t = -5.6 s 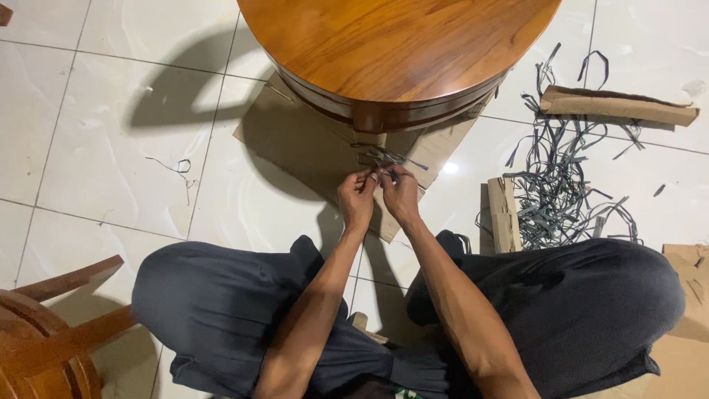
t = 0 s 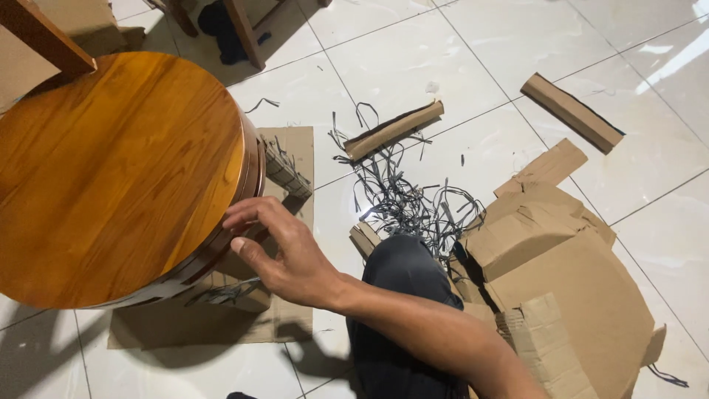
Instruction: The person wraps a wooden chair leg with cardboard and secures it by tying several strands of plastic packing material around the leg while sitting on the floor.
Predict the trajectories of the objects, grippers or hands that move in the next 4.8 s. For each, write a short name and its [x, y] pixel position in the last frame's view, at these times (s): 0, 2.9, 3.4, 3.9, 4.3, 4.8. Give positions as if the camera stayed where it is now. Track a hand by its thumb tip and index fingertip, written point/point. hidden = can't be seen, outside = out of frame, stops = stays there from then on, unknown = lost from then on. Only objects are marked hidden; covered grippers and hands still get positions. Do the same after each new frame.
right hand: [237, 238]/[227, 221] [207, 270]/[198, 259] [205, 272]/[192, 262] [285, 259]/[278, 249] [439, 264]/[435, 263] [431, 226]/[444, 217]

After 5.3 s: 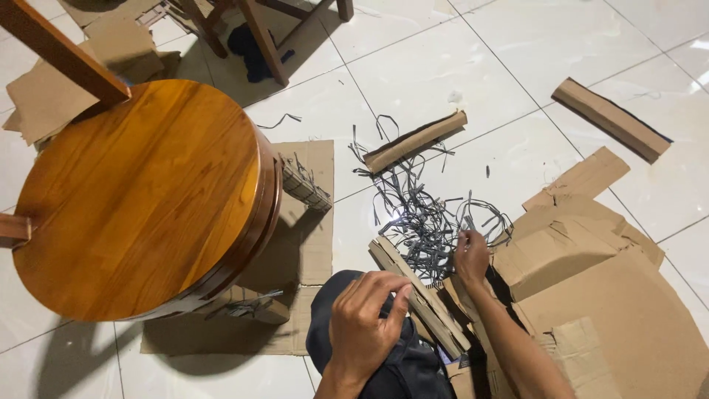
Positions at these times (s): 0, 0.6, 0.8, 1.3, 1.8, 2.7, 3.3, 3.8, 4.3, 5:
dark plastic packing strand: [465, 227] [276, 238] [246, 264] [228, 279] [220, 278] [221, 291] [219, 287] [220, 295] [267, 288] [294, 296]
left hand: [406, 290]/[407, 287] [289, 269]/[279, 232] [245, 275]/[245, 271] [187, 284]/[192, 280] [158, 290]/[171, 284] [147, 290]/[161, 288] [128, 303]/[144, 297] [129, 304]/[145, 298] outside/[6, 354] [296, 303]/[294, 317]
right hand: [461, 232]/[461, 235] [289, 245]/[288, 245] [251, 276]/[257, 283] [255, 276]/[268, 280] [259, 274]/[273, 278] [259, 287]/[267, 286] [257, 278]/[266, 278] [264, 278]/[283, 282] [324, 273]/[325, 268] [295, 295]/[297, 294]

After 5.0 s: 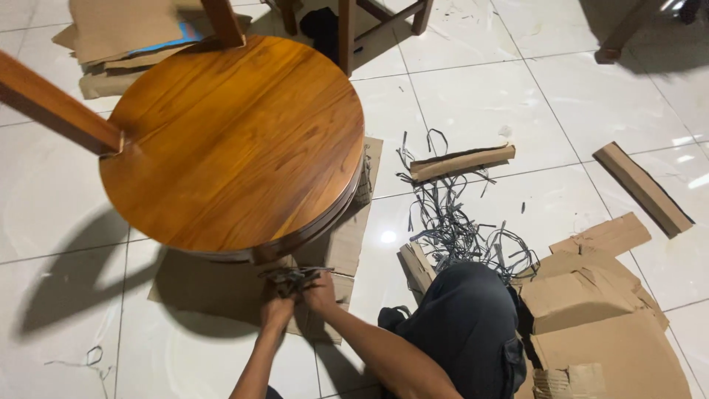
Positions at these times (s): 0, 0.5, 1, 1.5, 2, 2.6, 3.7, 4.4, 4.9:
dark plastic packing strand: [296, 290] [286, 296] [282, 296] [292, 279] [293, 297] [298, 296] [298, 286] [295, 289] [299, 296]
left hand: [293, 298]/[285, 311] [286, 305]/[279, 305] [281, 296]/[271, 285] [276, 297]/[277, 311] [284, 301]/[283, 305] [290, 300]/[297, 297] [294, 283]/[304, 282] [290, 279]/[297, 287] [289, 287]/[297, 293]
right hand: [302, 290]/[303, 289] [292, 298]/[299, 300] [291, 300]/[313, 305] [306, 281]/[306, 282] [301, 297]/[296, 293] [302, 296]/[299, 297] [296, 290]/[296, 300] [295, 295]/[295, 303] [301, 294]/[300, 298]

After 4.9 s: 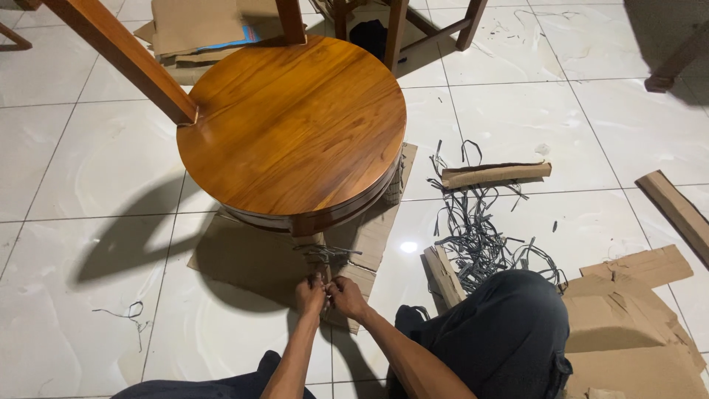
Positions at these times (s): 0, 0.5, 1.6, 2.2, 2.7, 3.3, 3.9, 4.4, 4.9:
dark plastic packing strand: [326, 287] [324, 284] [329, 280] [325, 275] [319, 277] [325, 278] [324, 283] [323, 277] [333, 273]
left hand: [318, 277]/[323, 284] [318, 275]/[322, 285] [325, 278]/[328, 288] [319, 278]/[322, 275] [320, 285]/[321, 276] [323, 285]/[323, 280] [307, 287]/[309, 290] [302, 290]/[297, 292] [315, 282]/[316, 279]
right hand: [329, 284]/[327, 289] [326, 285]/[323, 296] [332, 279]/[334, 277] [330, 273]/[331, 273] [320, 278]/[324, 281] [330, 273]/[330, 272] [346, 265]/[346, 268] [348, 251]/[346, 256] [347, 256]/[349, 247]

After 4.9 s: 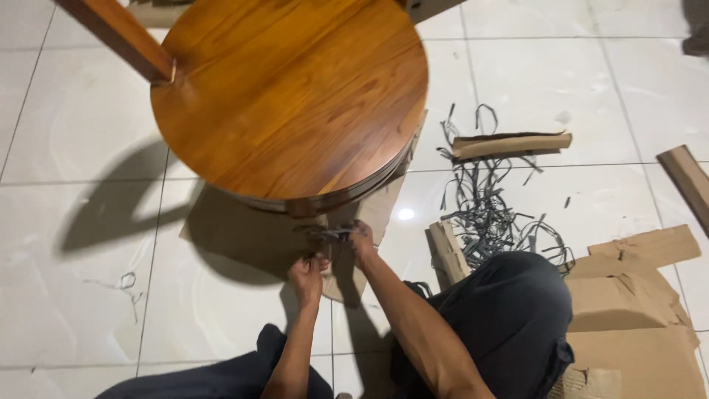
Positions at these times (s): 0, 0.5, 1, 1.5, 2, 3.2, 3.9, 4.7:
left hand: [316, 258]/[317, 255] [322, 257]/[321, 256] [320, 255]/[317, 254] [322, 250]/[322, 260] [326, 248]/[317, 259] [321, 251]/[320, 261] [320, 243]/[321, 249] [316, 247]/[315, 252]
right hand: [349, 230]/[351, 220] [352, 226]/[349, 228] [337, 249]/[336, 247] [334, 254]/[332, 255] [335, 253]/[338, 252] [333, 249]/[332, 247] [324, 246]/[327, 243] [327, 248]/[324, 244]

